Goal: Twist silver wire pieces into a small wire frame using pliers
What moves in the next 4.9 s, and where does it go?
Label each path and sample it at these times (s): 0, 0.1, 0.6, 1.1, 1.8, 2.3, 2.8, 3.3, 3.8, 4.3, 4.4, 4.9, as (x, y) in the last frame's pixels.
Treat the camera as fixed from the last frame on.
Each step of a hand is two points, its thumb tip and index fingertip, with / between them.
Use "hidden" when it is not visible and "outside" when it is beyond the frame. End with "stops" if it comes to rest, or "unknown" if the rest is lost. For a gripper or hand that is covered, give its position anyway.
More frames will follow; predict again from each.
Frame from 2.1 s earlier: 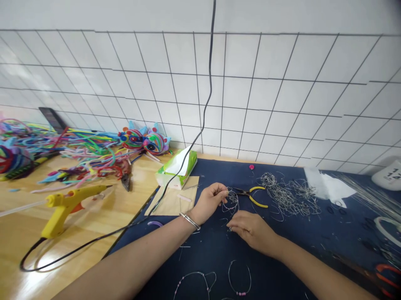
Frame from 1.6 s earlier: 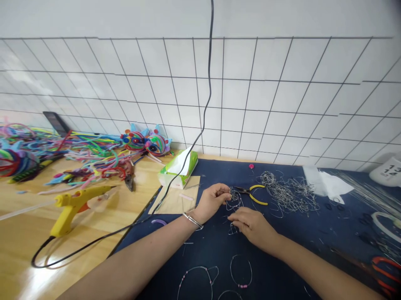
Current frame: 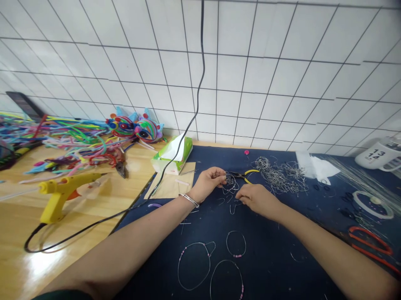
small silver wire frame: (230, 183) (230, 184) (231, 191) (231, 190) (230, 194) (230, 194) (227, 195) (228, 193) (227, 194) (224, 199) stops
bent silver wire piece: (233, 208) (234, 207) (239, 207) (242, 217) hidden hidden hidden (244, 217) stops
left hand: (226, 177)/(226, 174) (225, 176)/(224, 173) (229, 185)/(231, 183) (228, 182)/(228, 180) (230, 188)/(232, 186) (230, 187)/(232, 186) (230, 187)/(231, 186) (229, 183)/(228, 182) (231, 189)/(231, 187) stops
right hand: (244, 199)/(238, 201) (245, 199)/(240, 202) (249, 202)/(246, 204) (243, 215)/(240, 218) (232, 206)/(234, 202) (233, 202)/(235, 202) (233, 203)/(232, 202) (238, 200)/(235, 201) (229, 207)/(224, 201) (231, 208)/(225, 199) (231, 207)/(224, 200) (227, 208)/(224, 206)

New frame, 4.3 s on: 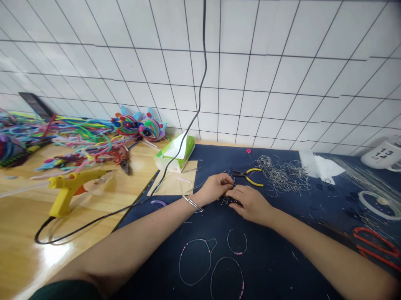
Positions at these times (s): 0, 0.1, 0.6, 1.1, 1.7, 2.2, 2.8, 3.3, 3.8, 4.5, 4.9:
small silver wire frame: (226, 197) (226, 197) (226, 196) (225, 196) (225, 197) (226, 195) (235, 193) stops
left hand: (233, 186)/(234, 185) (233, 187)/(234, 186) (233, 188)/(235, 187) (232, 187)/(233, 186) (232, 187)/(234, 186) (232, 183)/(232, 183) (235, 183)/(233, 183) (232, 175)/(235, 182) (229, 172)/(235, 181) (235, 181)/(235, 184) (236, 182)/(236, 184)
right hand: (232, 205)/(226, 196) (232, 204)/(225, 197) (229, 205)/(226, 204) (233, 202)/(226, 201) (233, 202)/(227, 200) (234, 197)/(233, 199) (245, 184)/(245, 185) (243, 186)/(243, 187) (243, 186)/(243, 187) (248, 180)/(246, 182) (248, 180)/(246, 183)

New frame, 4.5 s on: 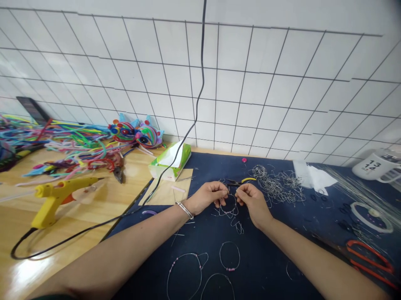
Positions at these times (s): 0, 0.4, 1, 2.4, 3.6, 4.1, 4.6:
small silver wire frame: (228, 206) (229, 206) (227, 196) (227, 199) (226, 203) (227, 202) (229, 201)
left hand: (228, 192)/(228, 195) (229, 193)/(229, 194) (223, 186)/(224, 186) (226, 190)/(226, 187) stops
right hand: (241, 191)/(239, 192) (241, 191)/(239, 194) (242, 192)/(238, 189) (238, 194)/(235, 197) stops

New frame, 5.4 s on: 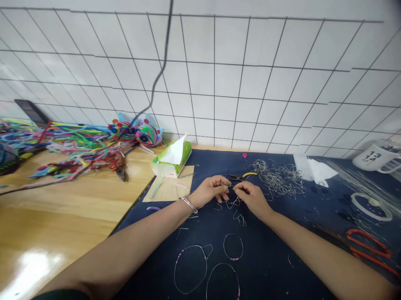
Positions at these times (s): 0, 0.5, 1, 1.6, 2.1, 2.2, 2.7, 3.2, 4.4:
small silver wire frame: (231, 197) (232, 200) (231, 200) (234, 205) (230, 200) (229, 200) (230, 198) (234, 189) (233, 197)
left hand: (228, 188)/(230, 185) (229, 190)/(232, 187) (230, 189)/(231, 186) (231, 193)/(234, 192) (228, 188)/(230, 186) (229, 189)/(231, 186) (228, 186)/(229, 184) (232, 196)/(232, 177) (231, 191)/(234, 188)
right hand: (239, 190)/(236, 191) (239, 191)/(238, 195) (240, 191)/(236, 194) (239, 192)/(236, 196) (237, 190)/(235, 194) (237, 190)/(235, 194) (237, 190)/(238, 195) (243, 183)/(243, 188) (239, 189)/(240, 194)

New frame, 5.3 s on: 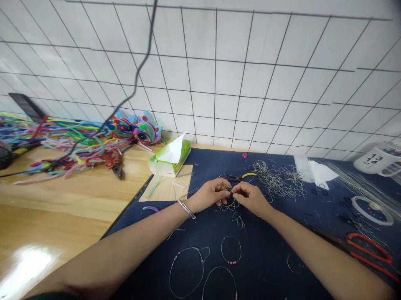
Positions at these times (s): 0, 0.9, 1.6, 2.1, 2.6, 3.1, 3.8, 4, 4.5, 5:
yellow-handled pliers: (242, 178) (242, 178) (242, 178) (242, 178) (242, 178) (242, 178) (242, 178) (242, 178) (242, 179) (257, 175)
left hand: (230, 193)/(232, 190) (228, 189)/(229, 187) (230, 193)/(233, 189) (231, 195)/(234, 194) (229, 191)/(230, 193) (230, 195)/(232, 196) (231, 197)/(232, 199) (231, 192)/(231, 196) stops
right hand: (237, 195)/(234, 194) (238, 193)/(236, 192) (236, 193)/(236, 193) (236, 194)/(235, 193) (241, 189)/(236, 185) (239, 192)/(236, 189) (238, 191)/(235, 186) (247, 180)/(241, 180) (246, 187)/(242, 174) (255, 178)/(254, 175)

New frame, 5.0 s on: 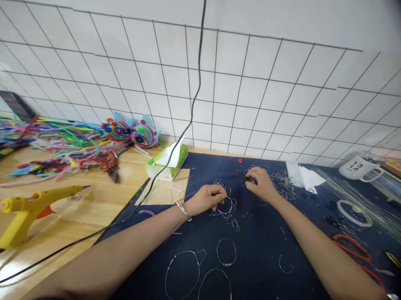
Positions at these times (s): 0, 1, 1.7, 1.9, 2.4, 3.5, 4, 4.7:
yellow-handled pliers: (251, 179) (246, 182) (238, 192) stops
small silver wire frame: (227, 206) (226, 204) (225, 201) (224, 201) (224, 201) (223, 198) (224, 202) (223, 201)
right hand: (249, 183)/(248, 180) (242, 186)/(237, 185) (240, 194)/(242, 192) (241, 192)/(243, 190) (240, 192)/(244, 191) (237, 194)/(241, 195) (237, 194)/(240, 195) (239, 191)/(243, 193)

